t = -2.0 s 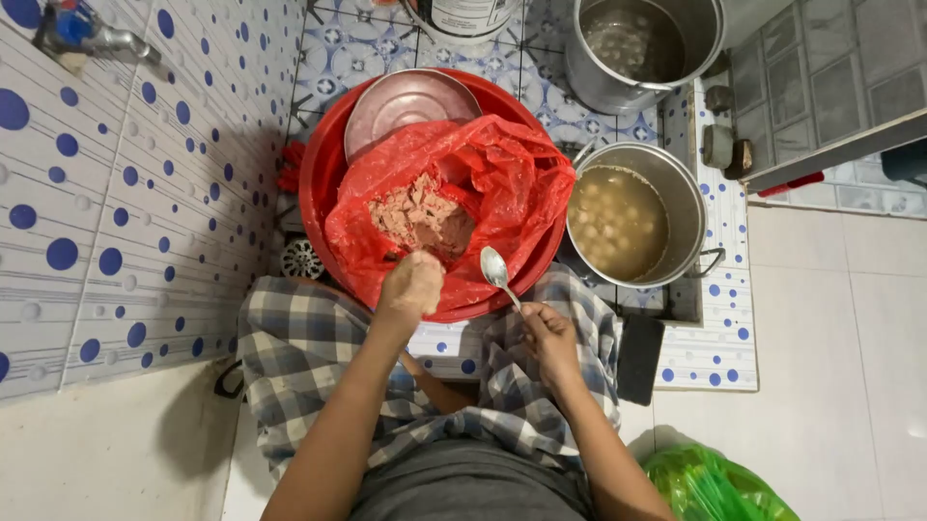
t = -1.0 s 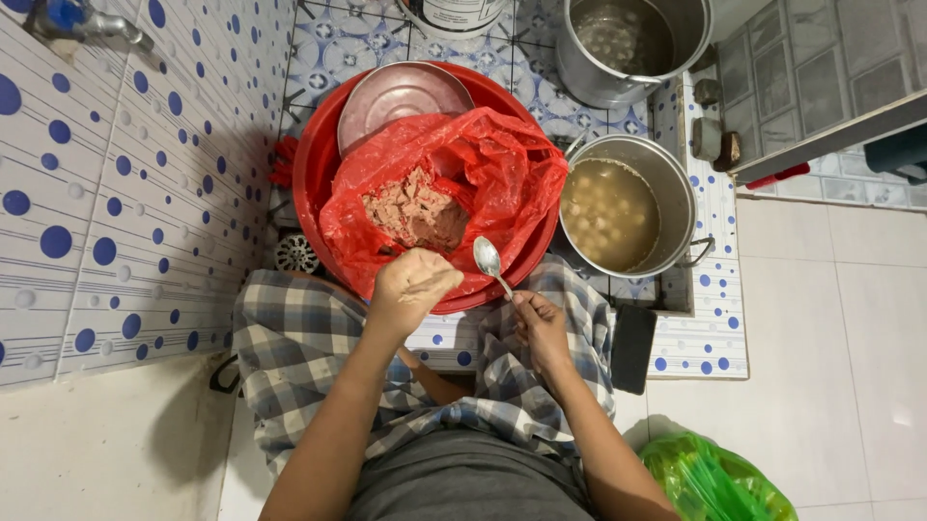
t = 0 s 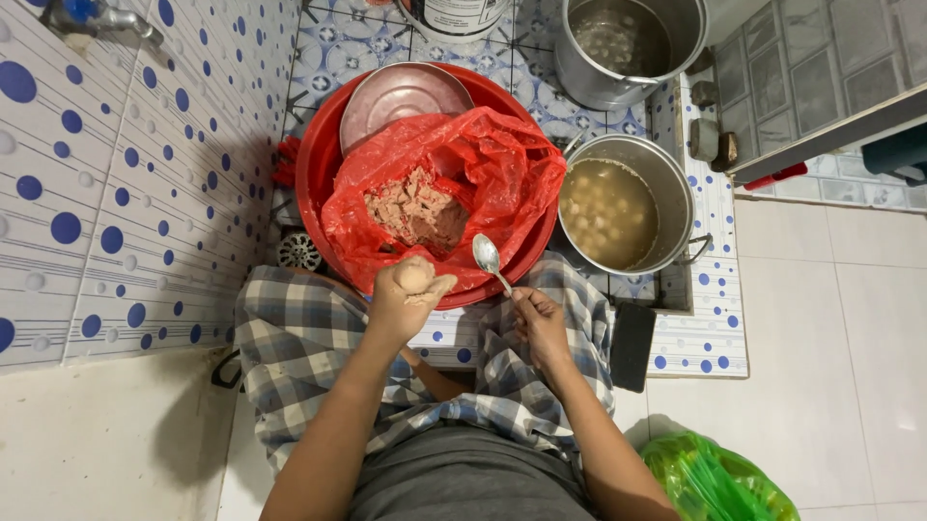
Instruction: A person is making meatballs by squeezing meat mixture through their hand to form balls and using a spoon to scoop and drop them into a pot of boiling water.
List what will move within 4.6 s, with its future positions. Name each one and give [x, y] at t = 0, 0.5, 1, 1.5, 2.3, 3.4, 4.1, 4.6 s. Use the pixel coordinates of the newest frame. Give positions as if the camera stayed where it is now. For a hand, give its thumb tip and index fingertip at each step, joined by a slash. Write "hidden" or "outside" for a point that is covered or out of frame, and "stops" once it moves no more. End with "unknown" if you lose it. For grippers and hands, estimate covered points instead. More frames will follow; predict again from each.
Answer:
metal spoon: [494, 268] [494, 267] [493, 267] [473, 263] [457, 291] [625, 259] [469, 309] [475, 312]
small meatball: [413, 274] [415, 270] [420, 272] [422, 277] [433, 283] hidden hidden hidden
left hand: [452, 285]/[432, 293] [454, 279]/[444, 271] [449, 283]/[437, 274] [465, 291]/[455, 263] [439, 294]/[422, 293] [452, 292]/[430, 301] [436, 286]/[421, 265] [447, 273]/[432, 267]
right hand: [513, 291]/[507, 296] [513, 292]/[508, 295] [516, 293]/[511, 296] [512, 299]/[504, 292] [493, 316]/[480, 313] [638, 286]/[635, 277] [499, 346]/[484, 330] [507, 344]/[492, 334]

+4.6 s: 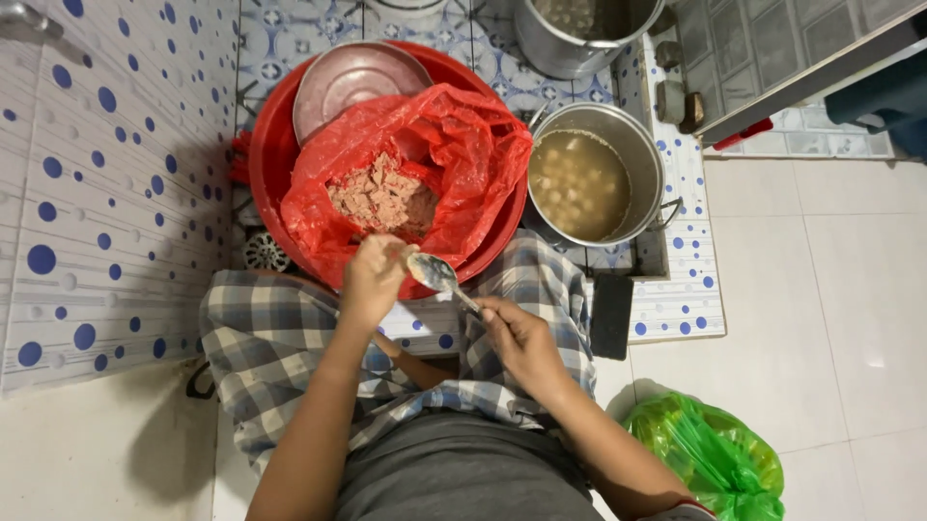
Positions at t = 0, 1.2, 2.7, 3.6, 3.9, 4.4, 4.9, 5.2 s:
metal spoon: [449, 285] [433, 310] [437, 298] [420, 298] [462, 252] [500, 229] [492, 236] [488, 234]
left hand: [419, 249]/[404, 244] [369, 227]/[375, 261] [378, 242]/[395, 244] [379, 249]/[398, 251] [347, 237]/[364, 242] [398, 230]/[380, 222] [414, 179]/[413, 200] [436, 199]/[428, 196]
right hand: [485, 313]/[468, 306] [466, 342]/[447, 330] [489, 325]/[471, 309] [472, 325]/[452, 307] [514, 296]/[496, 279] [527, 259]/[518, 254] [513, 265]/[505, 260] [510, 262]/[502, 257]

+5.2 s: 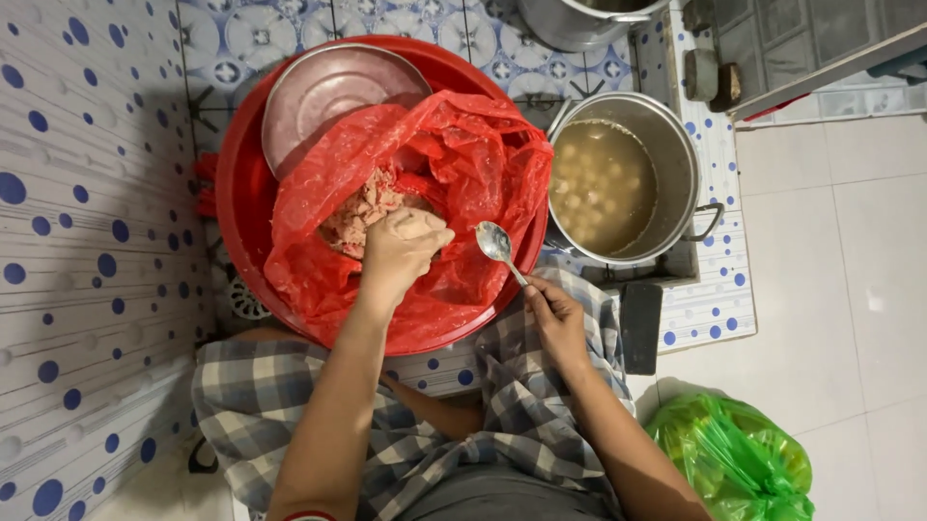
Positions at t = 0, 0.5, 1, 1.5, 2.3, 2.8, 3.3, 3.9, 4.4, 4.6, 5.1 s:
metal spoon: [504, 255] [504, 253] [504, 253] [504, 254] [473, 234] [428, 233] [508, 235] [629, 167] [633, 172] [593, 216] [576, 212]
small meatball: [411, 227] [405, 231] [399, 234] [400, 232] [400, 232] [398, 231] [490, 221] hidden hidden hidden hidden
left hand: [447, 231]/[437, 226] [421, 217]/[424, 234] [434, 228]/[420, 240] [442, 234]/[434, 227] [445, 237]/[431, 226] [426, 232]/[418, 249] [422, 235]/[419, 237] [399, 241]/[392, 243] [418, 220]/[391, 221] [416, 228]/[409, 215] [398, 235]/[402, 243]
right hand: [529, 287]/[520, 280] [530, 285]/[521, 278] [531, 285]/[521, 279] [531, 286]/[522, 279] [510, 272]/[500, 258] [465, 270]/[449, 257] [542, 263]/[534, 287] [639, 196]/[636, 177] [644, 211]/[635, 209] [602, 258]/[595, 244] [587, 255]/[581, 243]

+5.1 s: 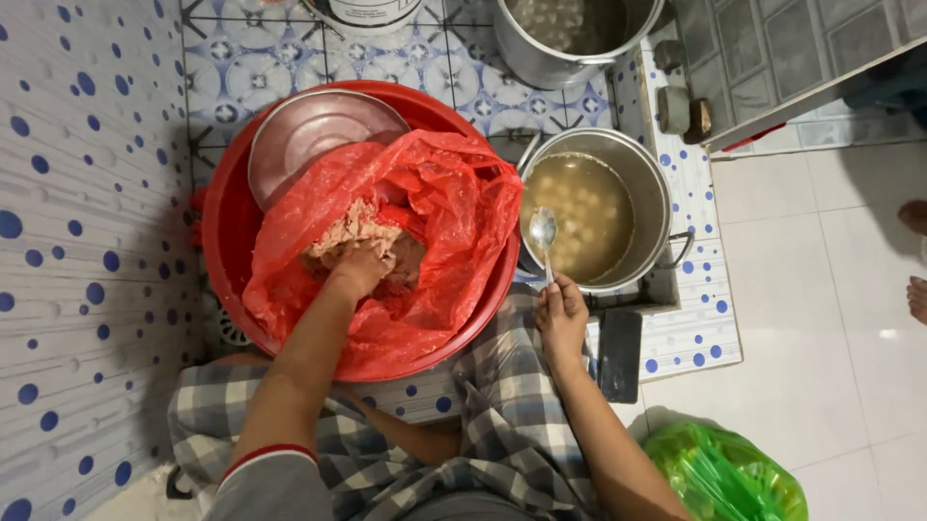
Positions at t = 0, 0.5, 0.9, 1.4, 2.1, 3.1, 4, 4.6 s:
lump of meat paste: hidden hidden [386, 247] [384, 249] [382, 251] [364, 259] [376, 269] [374, 271]
left hand: [379, 265]/[384, 273] [375, 280]/[385, 270] [385, 261]/[402, 237] [397, 260]/[398, 255] [394, 272]/[391, 260] [381, 245]/[370, 238] [391, 251]/[392, 247] [403, 259]/[373, 256]

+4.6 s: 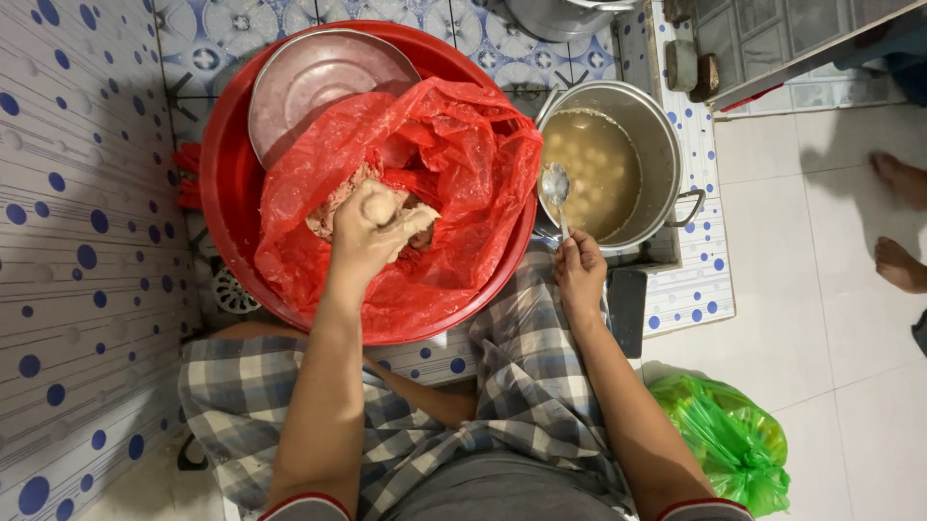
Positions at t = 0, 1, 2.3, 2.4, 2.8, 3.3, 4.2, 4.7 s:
metal spoon: [558, 200] [558, 198] [557, 200] [557, 199] [556, 199] [559, 194] [398, 213] [437, 230]
small meatball: [378, 207] hidden [372, 217] [377, 210] [379, 214] [377, 214] [373, 213] [413, 218]
lump of meat paste: [395, 227] [394, 231] [391, 237] [391, 237] [391, 239] [387, 231] [388, 244] [375, 219]
left hand: [426, 214]/[394, 211] [378, 187]/[396, 209] [417, 205]/[392, 225] [423, 205]/[397, 215] [420, 214]/[407, 198] [398, 200]/[399, 208] [405, 212]/[402, 220] [391, 212]/[389, 213]
right hand: [573, 239]/[565, 229] [573, 238]/[567, 227] [571, 238]/[564, 228] [571, 238]/[564, 228] [571, 237]/[565, 228] [574, 235]/[568, 225] [449, 246]/[430, 235] [478, 252]/[469, 250]

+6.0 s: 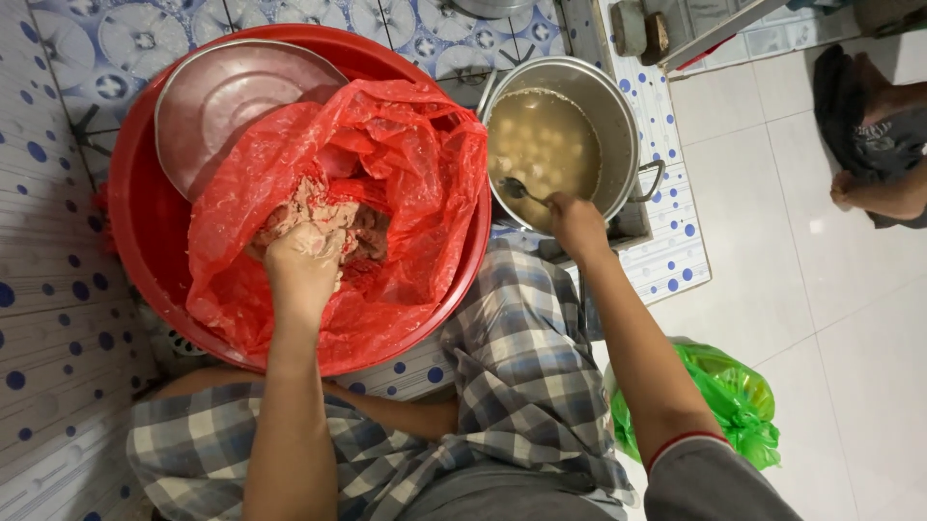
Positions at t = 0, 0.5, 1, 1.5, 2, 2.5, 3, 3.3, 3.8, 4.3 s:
metal spoon: [527, 194] [566, 150] [575, 165] [616, 171] [638, 195] [687, 291] [734, 336] [680, 345] [573, 331] [440, 209]
lump of meat paste: [316, 243] [309, 244] [306, 243] [308, 284] [343, 304] [342, 295] [333, 285] [325, 296] [344, 307] [410, 218]
left hand: [330, 236]/[327, 251] [327, 236]/[320, 248] [327, 228]/[317, 247] [306, 235]/[282, 261] [325, 248]/[311, 274] [300, 231]/[318, 257] [312, 234]/[303, 248] [297, 260]/[310, 243] [315, 256]/[323, 269] [415, 153]/[379, 176]
right hand: [556, 207]/[549, 205] [591, 172]/[592, 162] [590, 188]/[592, 182] [610, 212]/[611, 196] [643, 226]/[635, 227] [683, 308]/[663, 308] [723, 364]/[707, 366] [742, 416]/[713, 388] [610, 355]/[603, 375] [482, 214]/[475, 214]

